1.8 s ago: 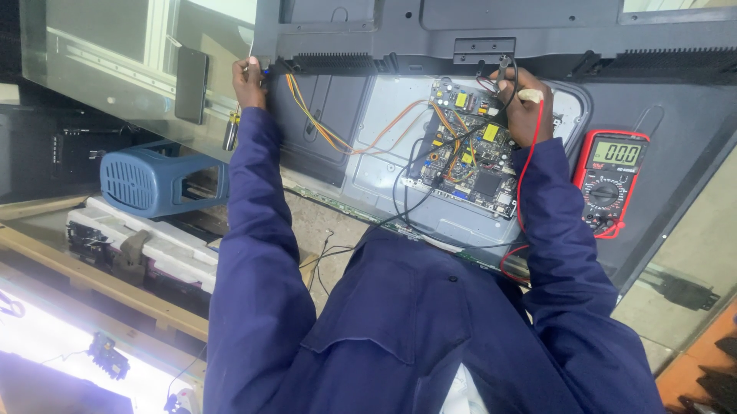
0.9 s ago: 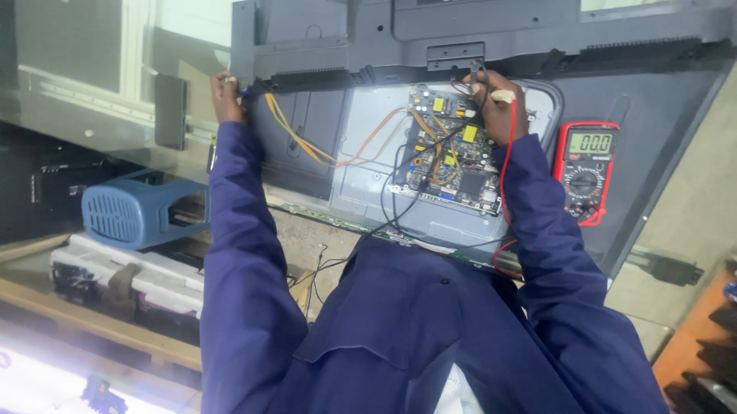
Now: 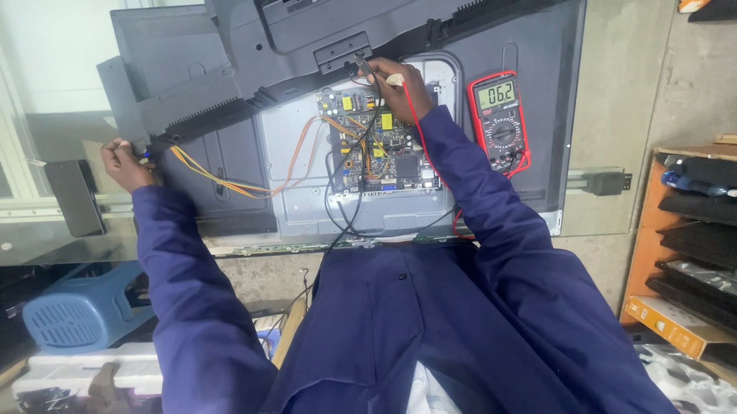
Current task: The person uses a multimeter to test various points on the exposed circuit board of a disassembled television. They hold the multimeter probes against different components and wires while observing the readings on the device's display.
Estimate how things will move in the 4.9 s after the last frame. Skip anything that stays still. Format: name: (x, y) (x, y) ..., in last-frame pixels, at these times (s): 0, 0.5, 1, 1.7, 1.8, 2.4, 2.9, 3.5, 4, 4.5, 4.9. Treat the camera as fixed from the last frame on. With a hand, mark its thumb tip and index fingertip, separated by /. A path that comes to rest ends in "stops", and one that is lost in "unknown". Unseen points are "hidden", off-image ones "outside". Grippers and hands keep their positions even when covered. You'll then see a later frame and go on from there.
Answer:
left hand: (125, 145)/(122, 143) (123, 143)/(123, 141) (124, 146)/(122, 143) (117, 146)/(128, 161) (116, 146)/(128, 162) (114, 154)/(130, 154) (121, 154)/(125, 147) (126, 145)/(128, 148) stops
right hand: (365, 73)/(359, 79) (366, 72)/(359, 78) (365, 73)/(357, 77) (357, 79)/(354, 83) stops

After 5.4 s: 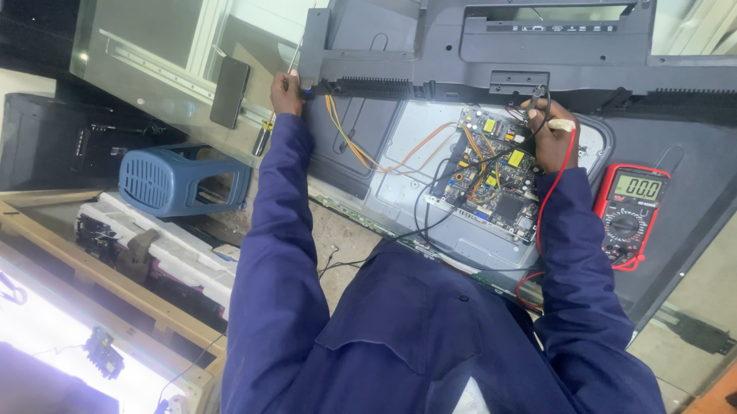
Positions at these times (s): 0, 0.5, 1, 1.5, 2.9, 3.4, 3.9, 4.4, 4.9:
left hand: (293, 69)/(292, 88) (293, 71)/(298, 84) (296, 71)/(298, 74) stops

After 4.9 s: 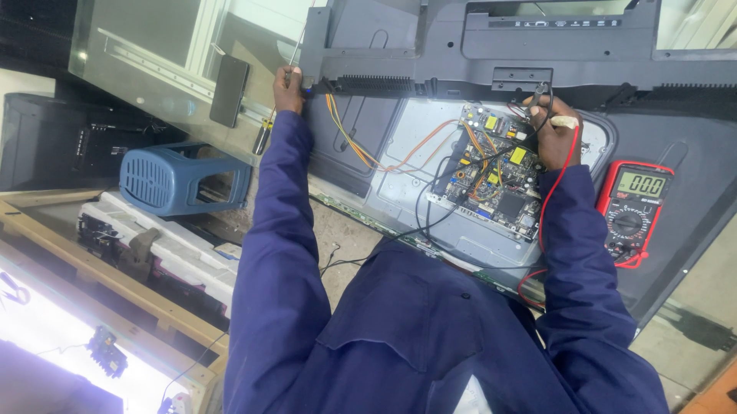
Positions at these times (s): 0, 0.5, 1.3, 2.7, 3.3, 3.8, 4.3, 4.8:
red multimeter probe with taped handle: (558, 120) (557, 118) (560, 120) (573, 120) (575, 120) (576, 124) (578, 122) (569, 123)
black multimeter probe: (539, 94) (537, 93) (541, 94) (556, 97) (557, 97) (563, 99) (563, 98) (550, 98)
left hand: (297, 66)/(298, 72) (297, 66)/(298, 72) (299, 66)/(299, 68) (299, 66)/(300, 72) (301, 65)/(301, 71) (301, 63)/(299, 70) (300, 65)/(300, 71) (290, 67)/(283, 65)
right hand: (533, 106)/(525, 105) (533, 105)/(525, 103) (535, 104)/(527, 103) (552, 103)/(540, 104) (555, 103)/(543, 102) (562, 105)/(546, 104) (563, 105)/(546, 105) (547, 107)/(536, 105)

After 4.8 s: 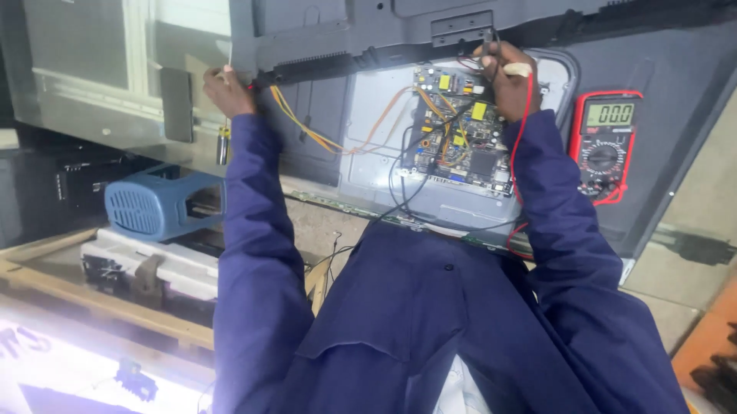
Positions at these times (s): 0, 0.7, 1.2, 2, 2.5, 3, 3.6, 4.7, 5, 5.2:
red multimeter probe with taped handle: (511, 69) (507, 68) (547, 81) (529, 86) (529, 87) (526, 86) (519, 83) (513, 61) (510, 55) (513, 53)
black multimeter probe: (487, 46) (482, 47) (462, 43) (464, 40) (465, 42) stops
left hand: (222, 68)/(216, 67) (486, 51)/(493, 32) (470, 37)/(471, 42) (470, 36)/(474, 43) (470, 38)/(474, 44) (475, 38)/(476, 46) (472, 40)/(472, 49) (474, 41)/(475, 50) (482, 41)/(480, 50) (482, 40)/(480, 49)
right hand: (484, 56)/(475, 56) (486, 54)/(477, 58) (531, 58)/(525, 59) (508, 69)/(509, 76) (508, 70)/(509, 77) (506, 69)/(507, 76) (502, 66)/(503, 76) (498, 52)/(505, 64) (496, 43)/(487, 40) (496, 41)/(483, 44)

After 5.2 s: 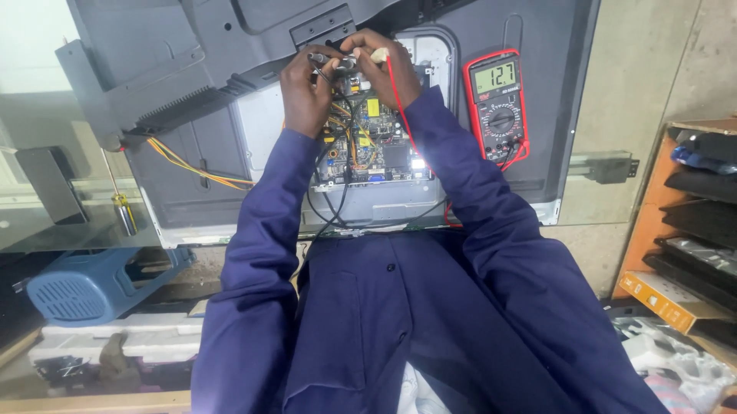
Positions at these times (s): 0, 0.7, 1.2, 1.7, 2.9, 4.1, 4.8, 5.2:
red multimeter probe with taped handle: (375, 56) (363, 65) (367, 69) (368, 71) (373, 74) (378, 77) stops
black multimeter probe: (327, 62) (327, 59) (330, 62) (330, 59) (335, 64) (344, 67) stops
left hand: (336, 56)/(341, 61) (335, 54)/(343, 54) (338, 59)/(340, 42) (347, 66)/(336, 42) (100, 154)/(106, 146) (108, 135)/(103, 138) stops
right hand: (353, 50)/(344, 53) (343, 58)/(338, 61) (343, 62)/(346, 68) (345, 64)/(344, 67) (346, 72)/(343, 71) (355, 74)/(351, 71) stops

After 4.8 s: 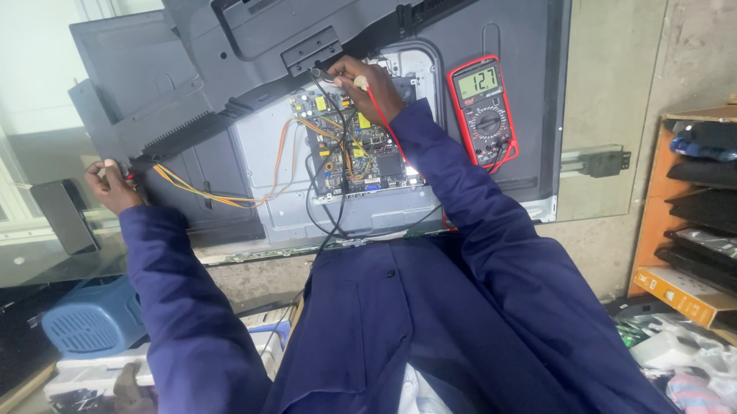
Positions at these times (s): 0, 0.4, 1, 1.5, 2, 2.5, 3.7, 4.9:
left hand: (106, 159)/(105, 167) (107, 160)/(106, 166) (107, 160)/(105, 166) (103, 160)/(104, 165) (139, 198)/(124, 193) (311, 214)/(311, 208) (372, 244)/(370, 241) (377, 244)/(375, 241)

